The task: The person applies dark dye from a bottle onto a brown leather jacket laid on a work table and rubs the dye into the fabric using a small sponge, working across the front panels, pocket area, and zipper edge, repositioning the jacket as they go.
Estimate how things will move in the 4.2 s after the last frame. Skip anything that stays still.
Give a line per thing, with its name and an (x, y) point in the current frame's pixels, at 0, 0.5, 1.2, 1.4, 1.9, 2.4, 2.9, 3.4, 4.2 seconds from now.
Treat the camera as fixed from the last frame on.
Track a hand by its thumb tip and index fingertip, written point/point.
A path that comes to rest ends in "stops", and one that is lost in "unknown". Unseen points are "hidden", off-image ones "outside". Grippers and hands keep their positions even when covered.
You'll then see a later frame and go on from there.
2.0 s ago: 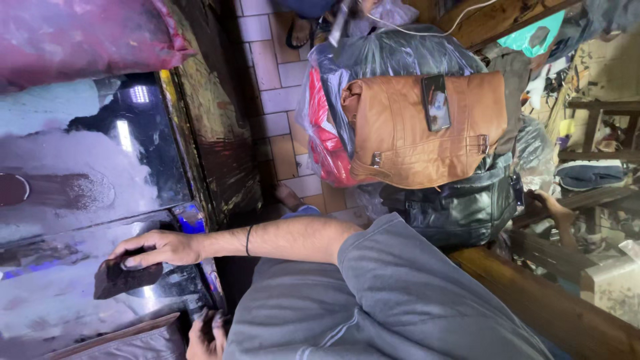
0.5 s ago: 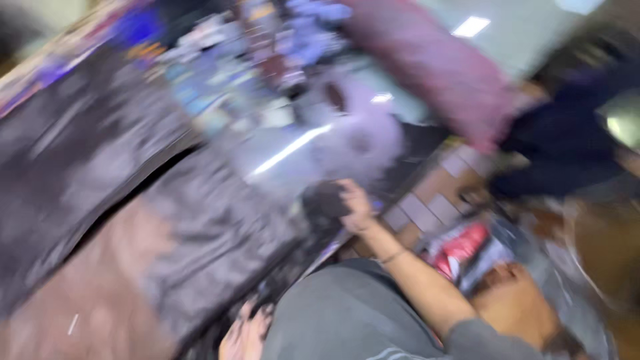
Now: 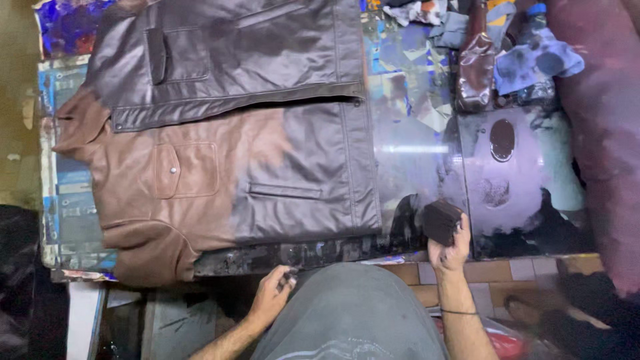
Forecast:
small dark dye sponge: (441, 220) (495, 219) (457, 213) (456, 205) (443, 201) (331, 228) (280, 233) (287, 226) (288, 226)
brown leather jacket: (220, 112) (220, 112) (220, 112) (220, 112) (220, 112) (220, 112) (242, 141) (213, 150) (213, 150)
left hand: (294, 281)/(295, 271) (286, 275)/(283, 265) (289, 272)/(285, 259) (288, 273)/(284, 261) (287, 264)/(283, 253) (232, 224)/(230, 215) (206, 142)/(208, 132) (171, 189)/(181, 183) (181, 187)/(185, 184)
right hand: (466, 222)/(456, 203) (489, 222)/(503, 213) (454, 214)/(458, 204) (452, 213)/(454, 203) (449, 206)/(444, 200) (338, 233)/(338, 220) (286, 238)/(292, 223) (289, 232)/(299, 219) (287, 233)/(300, 221)

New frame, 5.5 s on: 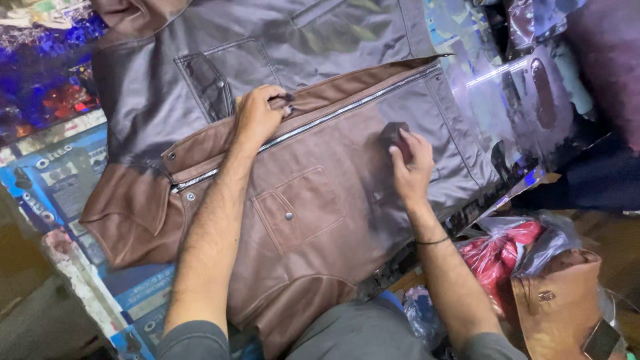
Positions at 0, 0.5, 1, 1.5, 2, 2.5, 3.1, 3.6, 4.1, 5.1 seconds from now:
small dark dye sponge: (395, 138) (332, 132) (380, 100) (314, 128) (363, 114) (389, 102) (384, 128) (356, 156) (365, 154) (407, 152)
brown leather jacket: (285, 135) (281, 132) (280, 134) (274, 132) (276, 134) (275, 135) (276, 137) (276, 138) (276, 136) (300, 133)
left hand: (288, 111)/(285, 98) (282, 99)/(281, 81) (279, 100)/(276, 81) (276, 99)/(275, 78) (272, 102)/(271, 81) (269, 104)/(266, 82) (270, 105)/(267, 83) (269, 103)/(266, 82) (273, 102)/(269, 79) (281, 122)/(283, 108)
right hand: (388, 154)/(397, 136) (346, 130)/(343, 115) (363, 110)/(361, 96) (314, 133)/(312, 118) (366, 118)/(364, 103) (378, 110)/(376, 96) (376, 140)/(375, 127) (364, 160)/(356, 154) (376, 164)/(367, 157) (410, 160)/(400, 155)

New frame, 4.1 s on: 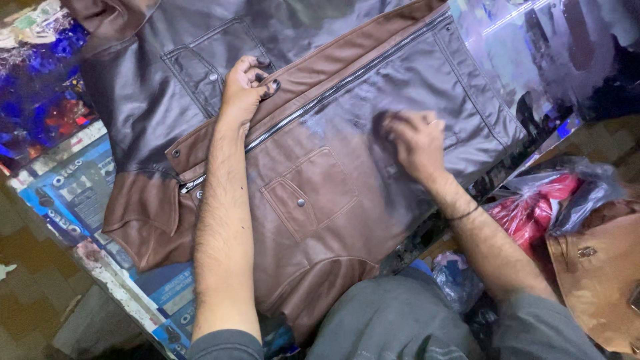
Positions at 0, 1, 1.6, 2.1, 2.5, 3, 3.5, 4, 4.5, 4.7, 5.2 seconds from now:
small dark dye sponge: (386, 125) (433, 116) (620, 52) (625, 45) (617, 49) (444, 166) (370, 175) (366, 151) (351, 131) (392, 118) (380, 136)
brown leather jacket: (288, 118) (314, 111) (325, 109) (326, 110) (326, 115) (322, 124) (300, 131) (313, 123) (311, 119) (308, 121) (304, 121)
left hand: (279, 81)/(272, 57) (291, 103)/(291, 86) (333, 133)/(309, 120) (327, 129)/(305, 113) (301, 114)/(284, 93) (292, 100)/(291, 91) (271, 95)/(267, 97) (280, 92)/(277, 90) (278, 92)/(273, 91) (275, 94)/(268, 92) (266, 96)/(259, 94)
right hand: (400, 135)/(388, 129) (437, 125)/(426, 121) (607, 54)/(621, 36) (619, 43)/(621, 28) (606, 58)/(608, 42) (451, 173)/(455, 159) (382, 178)/(379, 167) (381, 155)/(378, 145) (362, 140)/(359, 129) (392, 133)/(389, 123) (404, 139)/(395, 134)

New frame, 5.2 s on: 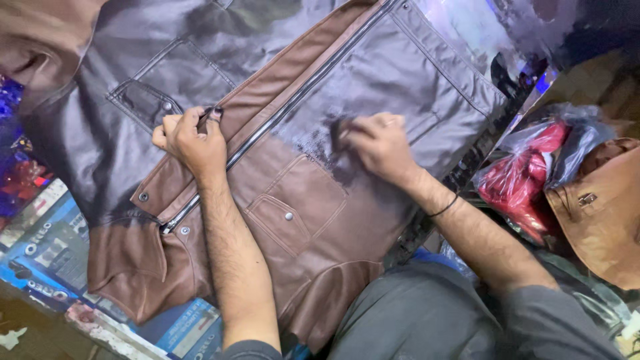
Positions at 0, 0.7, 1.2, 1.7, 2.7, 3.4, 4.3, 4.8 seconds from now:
small dark dye sponge: (344, 132) (303, 123) (310, 119) (296, 112) (303, 142) (289, 132) (335, 162) (354, 189)
brown leather jacket: (262, 132) (256, 132) (251, 135) (250, 141) (252, 137) (257, 132) stops
left hand: (216, 114)/(207, 113) (212, 114)/(202, 114) (212, 116)/(203, 115) (214, 115)/(206, 115) (217, 112)/(213, 109) (220, 100)/(214, 102) (222, 104)/(216, 104) (222, 107)/(213, 108)
right hand: (370, 131)/(359, 127) (318, 122)/(308, 114) (324, 132)/(315, 124) (289, 140)/(281, 129) (312, 154)/(304, 141) (322, 138)/(310, 144) (356, 167)/(329, 164) (373, 191)/(349, 188)

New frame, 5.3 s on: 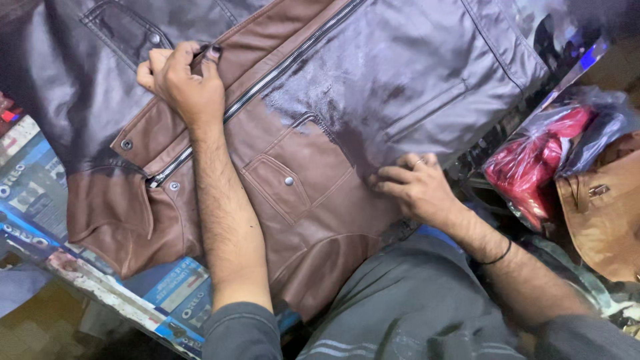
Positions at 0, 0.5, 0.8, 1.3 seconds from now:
small dark dye sponge: (378, 180) (353, 157) (374, 176) (429, 191)
left hand: (212, 56)/(204, 54) (206, 49)/(196, 47) (204, 46)/(192, 40) (195, 43)/(185, 36)
right hand: (396, 187)/(376, 177) (380, 157)/(366, 149) (405, 173)/(390, 166) (418, 217)/(408, 208)

